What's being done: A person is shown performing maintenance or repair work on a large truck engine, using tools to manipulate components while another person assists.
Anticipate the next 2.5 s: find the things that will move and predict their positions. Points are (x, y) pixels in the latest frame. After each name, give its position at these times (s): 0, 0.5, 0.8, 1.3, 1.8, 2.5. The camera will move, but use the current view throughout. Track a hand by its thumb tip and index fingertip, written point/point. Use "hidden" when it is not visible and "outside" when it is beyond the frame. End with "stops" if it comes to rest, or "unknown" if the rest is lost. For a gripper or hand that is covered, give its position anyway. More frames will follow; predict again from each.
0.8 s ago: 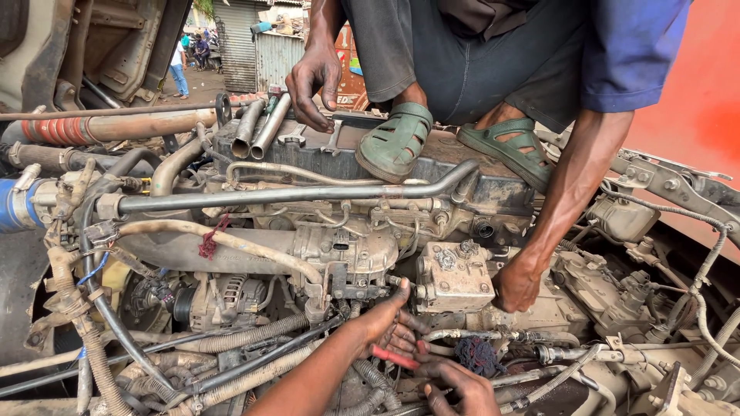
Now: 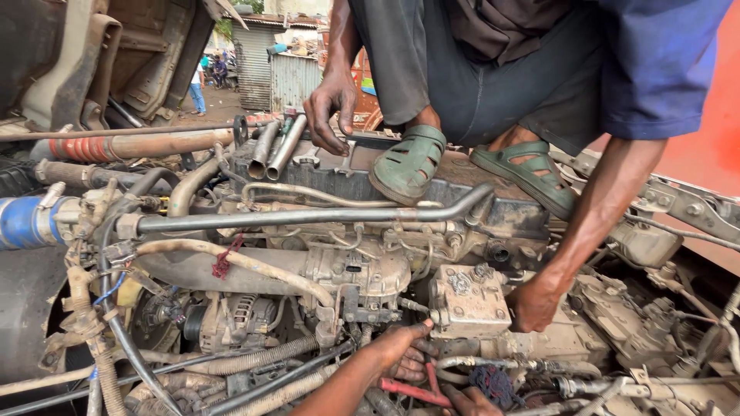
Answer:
red T-handle socket wrench: (435, 394) (434, 391) (433, 391) (437, 386) (443, 361) (459, 384)
left hand: (427, 320)/(433, 354) (428, 320)/(432, 352) (429, 321)/(433, 352) (429, 317)/(434, 346) (415, 296)/(441, 328) (429, 319)/(452, 345)
right hand: (443, 410)/(443, 383) (450, 409)/(446, 383) (451, 412)/(446, 383) (460, 405)/(456, 379) (428, 387)/(415, 371) (458, 408)/(483, 361)

